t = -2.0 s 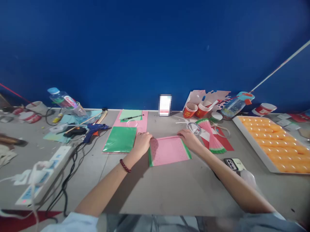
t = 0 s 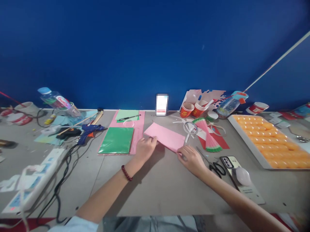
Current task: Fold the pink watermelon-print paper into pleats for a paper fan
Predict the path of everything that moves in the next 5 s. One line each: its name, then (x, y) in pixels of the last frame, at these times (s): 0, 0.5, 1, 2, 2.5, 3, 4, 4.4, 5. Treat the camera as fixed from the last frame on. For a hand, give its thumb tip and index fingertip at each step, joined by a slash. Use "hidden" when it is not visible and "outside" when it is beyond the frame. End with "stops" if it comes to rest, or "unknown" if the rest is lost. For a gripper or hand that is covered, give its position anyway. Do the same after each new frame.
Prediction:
pink paper sheet with green edges: (165, 137) (161, 139) (161, 153) (165, 154) (165, 155) (165, 155) (160, 173) stops
left hand: (153, 141)/(156, 140) (153, 134)/(155, 130) (159, 140)/(162, 125) (146, 142)/(150, 144) (147, 146)/(147, 150) (147, 147)/(148, 148) (168, 145)/(167, 141) (164, 145)/(164, 143) (164, 145)/(165, 143)
right hand: (180, 153)/(178, 155) (172, 136)/(165, 134) (175, 132)/(174, 136) (177, 139)/(175, 141) (179, 143)/(176, 143) (179, 143)/(176, 142) (167, 140)/(167, 136) (165, 141)/(164, 138) (165, 141)/(164, 141)

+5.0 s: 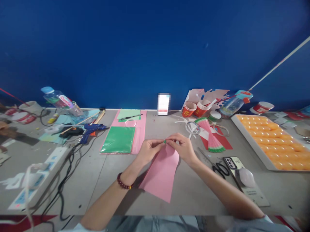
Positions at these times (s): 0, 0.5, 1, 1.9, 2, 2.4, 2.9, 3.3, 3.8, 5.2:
pink paper sheet with green edges: (161, 173) (161, 171) (162, 171) (161, 170) (161, 170) (161, 171) (169, 156) (165, 156) (165, 163) (164, 165)
left hand: (166, 145)/(167, 142) (166, 144)/(167, 143) (167, 146)/(168, 145) (167, 145)/(168, 147) (167, 145)/(168, 146) (169, 146)/(170, 147) (160, 153)/(162, 146) (147, 141)/(146, 139) (155, 144)/(157, 142) (150, 140)/(150, 137)
right hand: (167, 140)/(166, 141) (168, 142)/(167, 142) (168, 144)/(166, 143) (169, 139)/(168, 141) (169, 141)/(167, 139) (168, 143)/(167, 145) (180, 133)/(180, 134) (186, 142)/(185, 142) (159, 142)/(157, 141) (156, 145)/(149, 142)

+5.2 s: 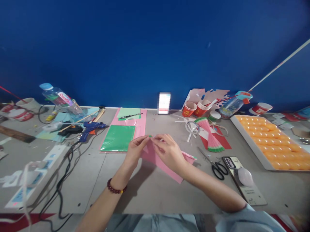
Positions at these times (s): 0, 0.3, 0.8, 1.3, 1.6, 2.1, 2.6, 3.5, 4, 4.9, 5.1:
pink paper sheet with green edges: (165, 164) (172, 164) (172, 164) (167, 161) (167, 166) (164, 166) (170, 168) (172, 171) (172, 174) stops
left hand: (150, 139)/(151, 136) (153, 142)/(154, 140) (153, 141)/(153, 140) (148, 137)/(148, 137) (148, 137)/(147, 137) (149, 139)/(149, 139) (155, 144)/(155, 142) (157, 147)/(156, 147) stops
right hand: (157, 144)/(149, 141) (162, 142)/(157, 139) (163, 148)/(161, 150) (162, 150)/(162, 153) (162, 150)/(162, 154) (162, 148)/(161, 154) (160, 147)/(158, 149) stops

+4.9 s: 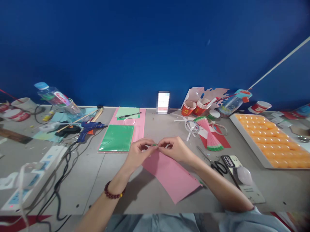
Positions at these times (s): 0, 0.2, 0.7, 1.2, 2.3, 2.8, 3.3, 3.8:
pink paper sheet with green edges: (171, 175) (171, 175) (162, 160) (159, 155) (167, 152) stops
left hand: (157, 147)/(155, 146) (157, 146)/(155, 148) (148, 138)/(146, 140) (143, 137)/(141, 139) (145, 144)/(150, 143) (146, 143)/(149, 143) (149, 144)/(152, 145) (151, 149)/(154, 141)
right hand: (159, 148)/(158, 150) (158, 148)/(157, 150) (167, 152)/(164, 150) (181, 144)/(179, 148) (182, 139)/(180, 139) (182, 138)/(180, 139) (180, 140)/(177, 140) (180, 144)/(177, 140)

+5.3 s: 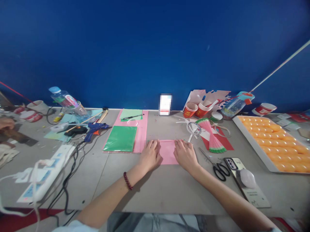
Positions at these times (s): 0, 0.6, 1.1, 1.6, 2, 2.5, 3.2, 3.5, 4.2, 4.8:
pink paper sheet with green edges: (169, 152) (168, 152) (169, 152) (169, 152) (168, 152) (168, 151) (167, 152) (165, 152) (170, 159) (168, 158)
left hand: (157, 153)/(161, 142) (159, 154)/(163, 143) (161, 154)/(163, 143) (163, 153)/(166, 141) (164, 153)/(167, 142) (166, 153)/(167, 141) (163, 151)/(165, 141) (156, 144)/(160, 142) (157, 147)/(161, 147) (158, 144)/(159, 145)
right hand: (176, 148)/(175, 141) (177, 149)/(173, 141) (176, 150)/(172, 141) (174, 149)/(170, 141) (173, 150)/(169, 141) (171, 150)/(167, 141) (171, 150)/(166, 141) (171, 148)/(166, 141) (177, 143)/(175, 144) (178, 143)/(178, 145)

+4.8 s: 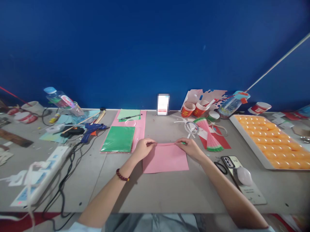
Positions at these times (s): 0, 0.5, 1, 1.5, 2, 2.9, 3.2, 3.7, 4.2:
left hand: (156, 144)/(157, 144) (156, 145)/(158, 146) (153, 143)/(156, 141) (151, 141)/(153, 140) (151, 141)/(153, 141) (147, 144)/(154, 144) (147, 144)/(154, 143) (146, 145)/(153, 144) (151, 147)/(154, 149)
right hand: (176, 143)/(176, 145) (176, 144)/(176, 145) (181, 140)/(179, 140) (182, 140)/(182, 140) (182, 141)/(182, 141) (183, 143)/(181, 143) (184, 143)/(183, 144) (183, 142)/(181, 145) (183, 149)/(181, 149)

